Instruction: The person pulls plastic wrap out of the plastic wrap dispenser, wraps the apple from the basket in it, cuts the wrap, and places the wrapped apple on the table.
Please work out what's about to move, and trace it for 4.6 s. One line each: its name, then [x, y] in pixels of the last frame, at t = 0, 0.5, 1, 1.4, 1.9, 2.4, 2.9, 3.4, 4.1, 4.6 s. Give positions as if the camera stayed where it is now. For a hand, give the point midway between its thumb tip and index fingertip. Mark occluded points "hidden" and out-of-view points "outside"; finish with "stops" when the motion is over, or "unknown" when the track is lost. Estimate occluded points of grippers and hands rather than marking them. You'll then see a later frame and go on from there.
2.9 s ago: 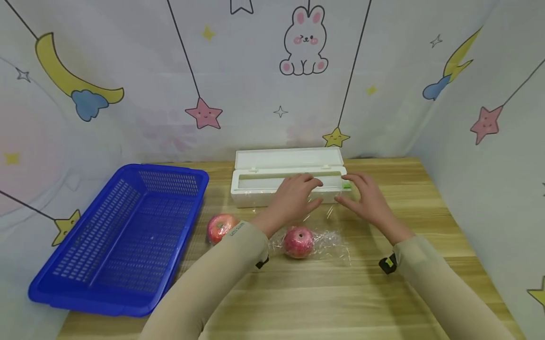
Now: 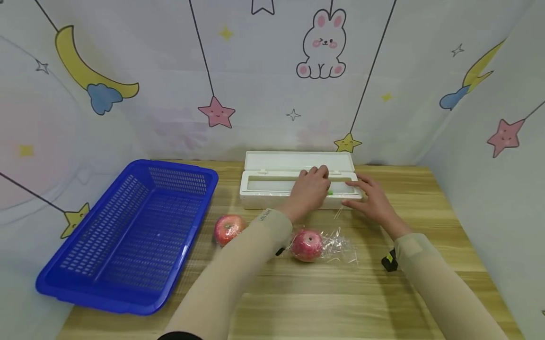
green cutter slider: [330, 193] [288, 190] [258, 190] [246, 190] hidden hidden hidden [247, 189] stops
left hand: [321, 190] [281, 189] [251, 188] [241, 187] [260, 192] [261, 193] [260, 196] [258, 219] [259, 245] [257, 247]

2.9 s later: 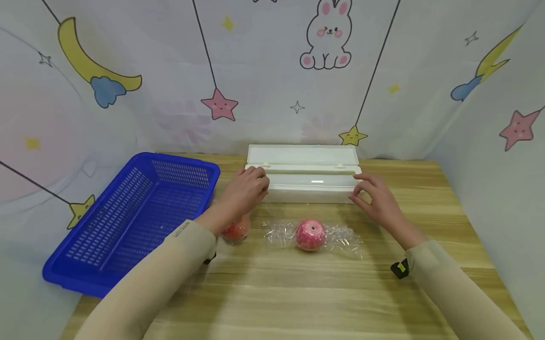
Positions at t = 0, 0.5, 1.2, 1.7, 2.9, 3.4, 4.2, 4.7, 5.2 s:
pink-red apple: [310, 235] [310, 235] [310, 235] [310, 235] [313, 235] [311, 221] [316, 220] [317, 218] [318, 223]
left hand: [262, 190] [260, 214] [261, 240] [259, 241] [306, 231] [304, 219] [309, 214] [311, 213] [312, 220]
right hand: [347, 197] [355, 225] [347, 244] [346, 241] [315, 229] [319, 211] [329, 204] [330, 204] [327, 207]

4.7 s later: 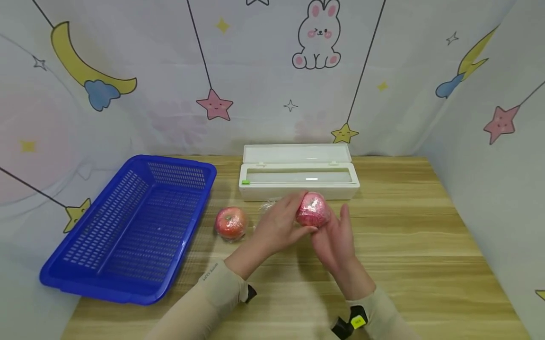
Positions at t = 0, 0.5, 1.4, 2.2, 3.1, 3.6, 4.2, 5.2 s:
pink-red apple: [313, 211] [314, 215] [312, 217] [305, 217] [309, 217] [303, 222] stops
clear plastic wrap sheet: [311, 212] [313, 215] [309, 217] [305, 217] [309, 218] [303, 223] stops
left hand: [307, 209] [308, 215] [304, 215] [292, 211] [291, 209] [291, 211] [289, 211] [278, 209]
right hand: [325, 199] [322, 202] [313, 211] [308, 212] [311, 212] [305, 213] [304, 220] [298, 220]

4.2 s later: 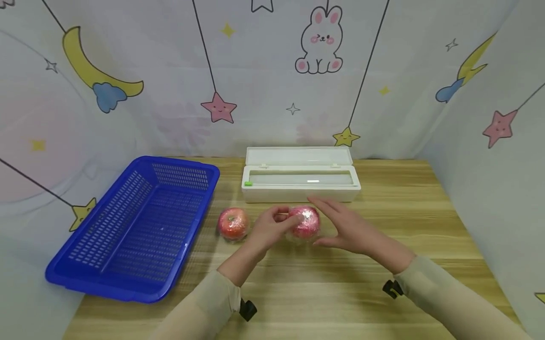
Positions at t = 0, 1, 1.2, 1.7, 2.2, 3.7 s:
pink-red apple: [304, 222] [306, 221] [305, 221] [303, 220] [299, 227] [275, 225]
clear plastic wrap sheet: [304, 224] [305, 223] [305, 222] [303, 220] [299, 227] [275, 225]
left hand: [291, 212] [280, 210] [280, 209] [282, 207] [283, 211] [263, 218]
right hand: [306, 221] [300, 221] [299, 221] [300, 221] [295, 226] [269, 223]

